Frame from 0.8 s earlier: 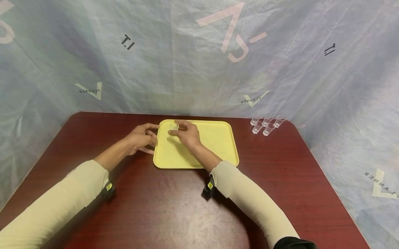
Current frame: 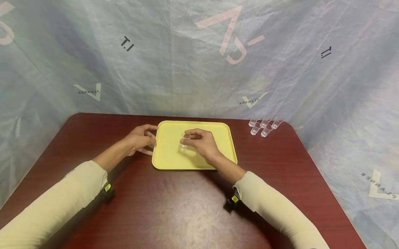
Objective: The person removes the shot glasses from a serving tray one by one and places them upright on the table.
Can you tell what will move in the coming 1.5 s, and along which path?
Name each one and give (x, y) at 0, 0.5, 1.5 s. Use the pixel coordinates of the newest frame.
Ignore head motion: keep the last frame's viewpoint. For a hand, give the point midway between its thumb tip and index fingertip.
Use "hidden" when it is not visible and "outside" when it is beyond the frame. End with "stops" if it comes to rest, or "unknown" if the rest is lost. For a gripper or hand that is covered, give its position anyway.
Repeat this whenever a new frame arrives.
clear shot glass: (185, 141) (219, 144) (283, 134)
right hand: (183, 137) (218, 140) (282, 129)

